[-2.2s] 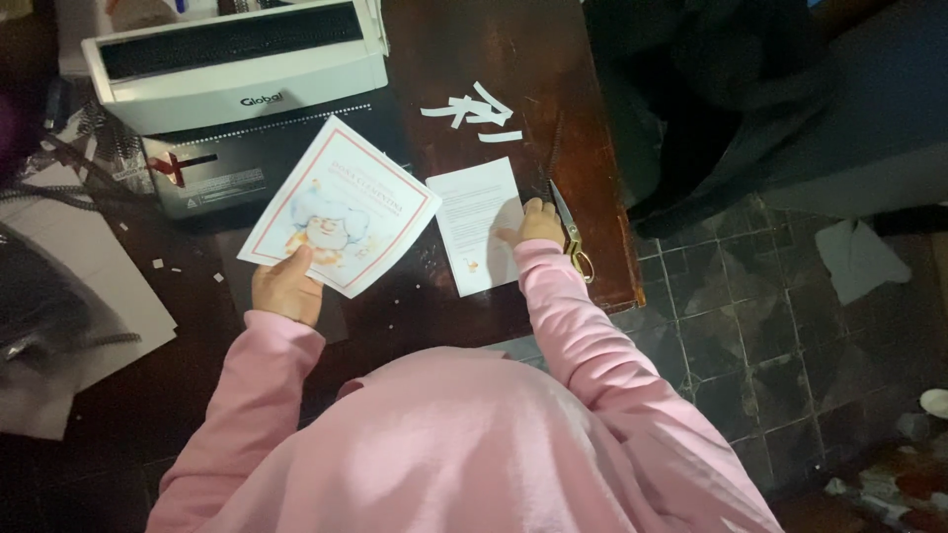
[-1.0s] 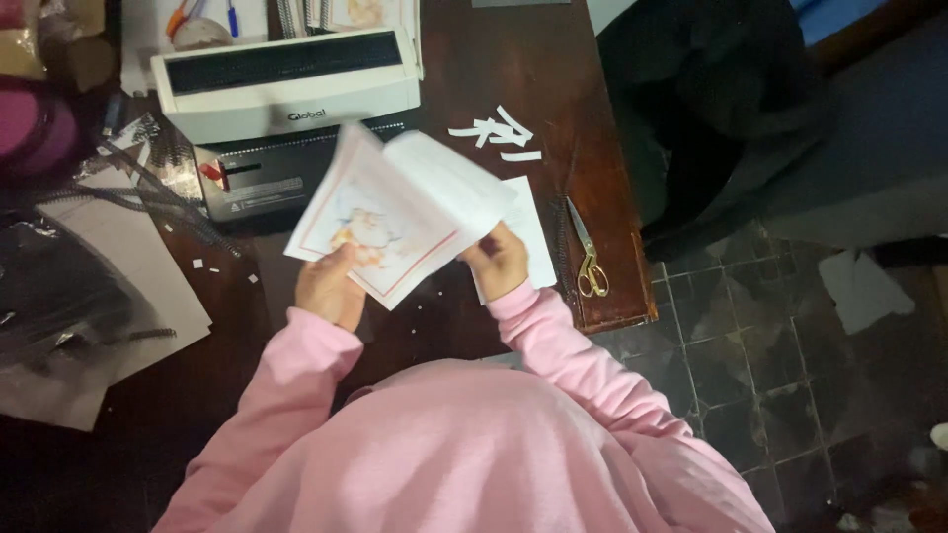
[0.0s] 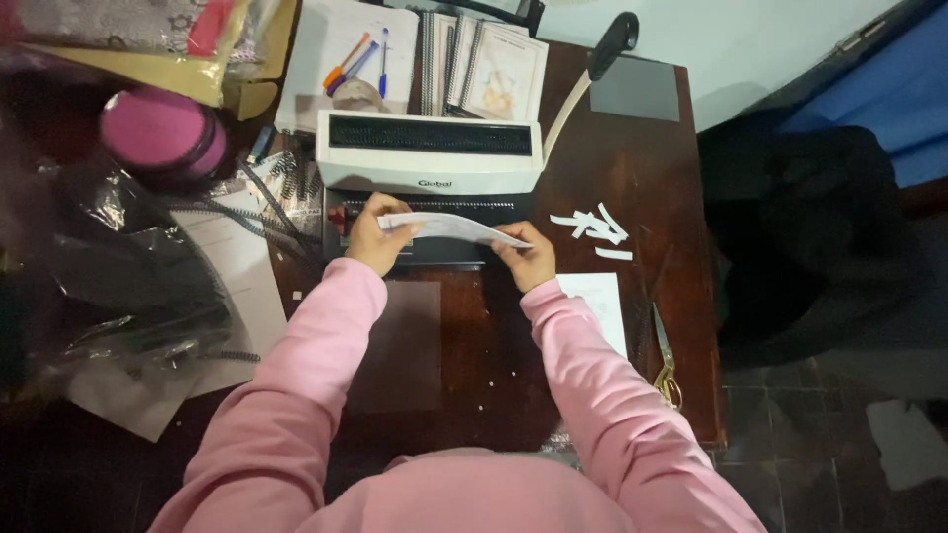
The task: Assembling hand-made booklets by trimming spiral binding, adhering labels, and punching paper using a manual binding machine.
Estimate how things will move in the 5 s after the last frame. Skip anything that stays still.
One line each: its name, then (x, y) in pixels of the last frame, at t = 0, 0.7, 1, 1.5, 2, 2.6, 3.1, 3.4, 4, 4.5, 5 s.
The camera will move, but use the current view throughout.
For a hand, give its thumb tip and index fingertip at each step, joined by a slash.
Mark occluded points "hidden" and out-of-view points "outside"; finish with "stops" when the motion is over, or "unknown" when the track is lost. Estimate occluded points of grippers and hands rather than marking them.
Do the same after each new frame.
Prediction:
illustrated cover sheets with red border: (452, 228) (457, 217) (439, 237) (414, 229) (409, 229) (412, 228) (415, 226) (414, 230) (412, 231) (411, 247) (396, 330)
binding machine lever with black grip: (584, 83) (584, 83) (584, 83) (584, 83) (584, 83) (584, 83) (587, 98) (567, 255) (571, 101) stops
left hand: (418, 225)/(405, 214) (411, 230)/(402, 216) (400, 257)/(376, 239) (425, 273)/(421, 253) (419, 267)/(415, 245) (422, 268)/(417, 247) (419, 266)/(415, 247) (418, 265)/(414, 247) (415, 267)/(410, 252) (401, 273)/(411, 263) (359, 332)/(344, 313)
right hand: (495, 244)/(500, 234) (494, 245)/(500, 230) (488, 255)/(509, 232) (465, 244)/(483, 224) (459, 244)/(478, 224) (461, 239)/(480, 221) (617, 58)/(623, 58) (569, 289)/(579, 276) (587, 39)/(613, 36) (569, 339)/(590, 313) (595, 364)/(614, 347)

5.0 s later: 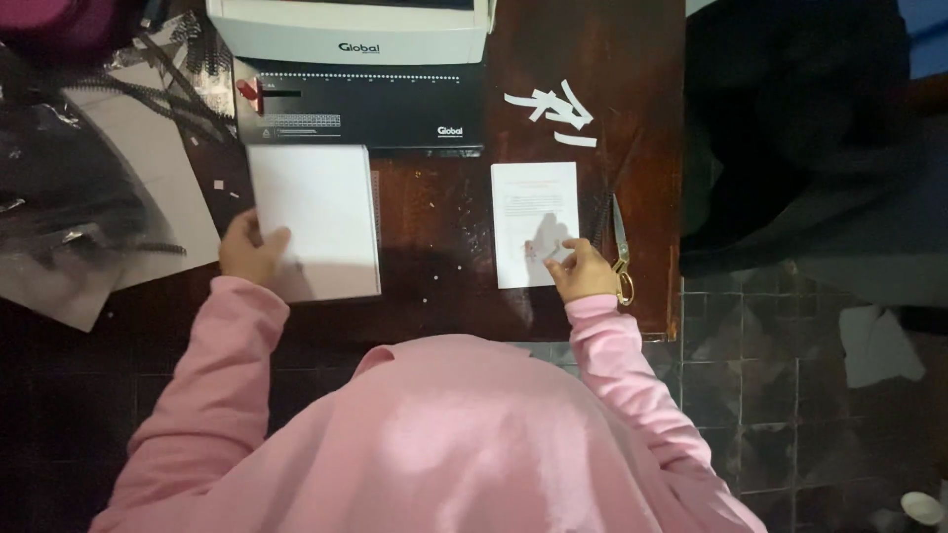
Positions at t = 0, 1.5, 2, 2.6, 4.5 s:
illustrated cover sheets with red border: (314, 222) (315, 241) stops
pages with small reddish drawing: (535, 224) (536, 218) (431, 142) (379, 121) (324, 100)
left hand: (279, 228)/(263, 208) (492, 302)/(508, 261) (399, 158)/(394, 138) (334, 132)/(326, 113) (327, 152)/(327, 142)
right hand: (547, 263)/(569, 245) (566, 236)/(575, 229) (483, 193)/(488, 178) (435, 145)/(440, 135) unknown

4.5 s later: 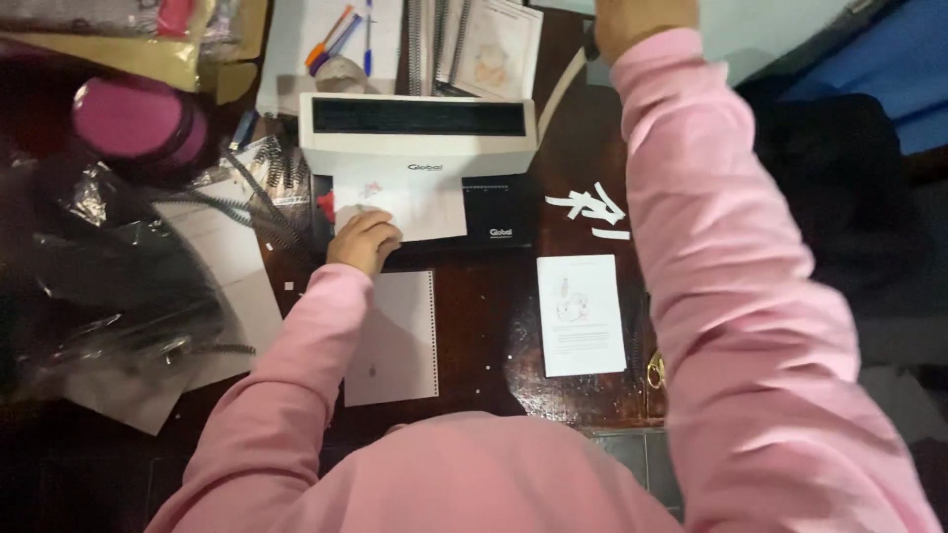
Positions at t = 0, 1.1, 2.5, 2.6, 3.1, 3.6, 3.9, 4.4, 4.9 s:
pages with small reddish drawing: (400, 204) (399, 224) (392, 345) stops
pages with sketch and text: (579, 314) (579, 314) (579, 314) (589, 310) (601, 305) (486, 256) (447, 231) (426, 231) (402, 210)
left hand: (394, 244)/(395, 235) (376, 271)/(390, 251) (536, 376)/(550, 352) (539, 379)/(550, 354) (540, 372)/(538, 340) (424, 257)/(418, 242) (396, 235)/(389, 225) (385, 261)/(369, 238) (402, 256)/(404, 243)

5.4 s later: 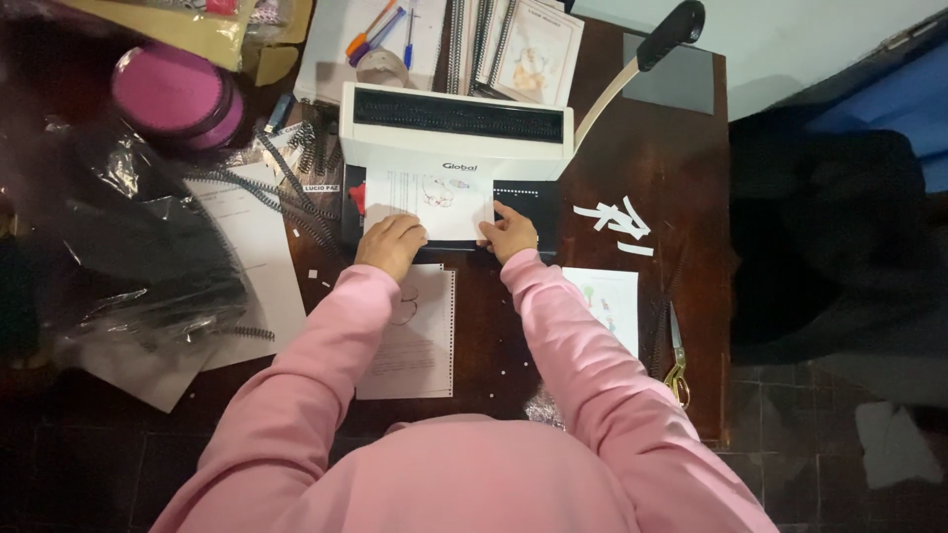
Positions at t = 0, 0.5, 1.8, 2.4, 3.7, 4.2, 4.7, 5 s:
pages with sketch and text: (430, 206) (430, 203) (393, 284) (418, 334) stops
pages with six small colorful pictures: (603, 311) (603, 311) (603, 311) (603, 311) (589, 261) (482, 221) (466, 225) (446, 210)
left hand: (421, 244)/(422, 234) (418, 241)/(420, 235) (345, 300)/(349, 293) (352, 336)/(346, 324) (555, 301)/(548, 271) (437, 225)/(436, 216) (415, 251)/(397, 224) (434, 258)/(433, 241)

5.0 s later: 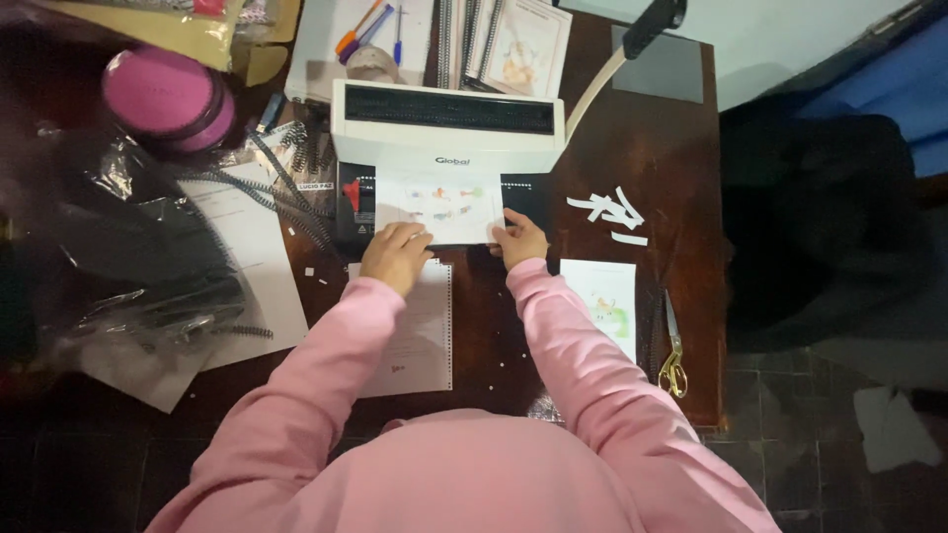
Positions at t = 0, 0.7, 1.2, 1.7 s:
binding machine lever with black grip: (616, 61) (616, 61) (616, 61) (605, 95)
left hand: (427, 254)/(426, 238) (420, 241)/(419, 226) (418, 242)/(419, 219) (412, 247)/(412, 224)
right hand: (494, 230)/(502, 212) (482, 222)/(490, 205) (487, 213)/(497, 199) (651, 96)/(664, 90)

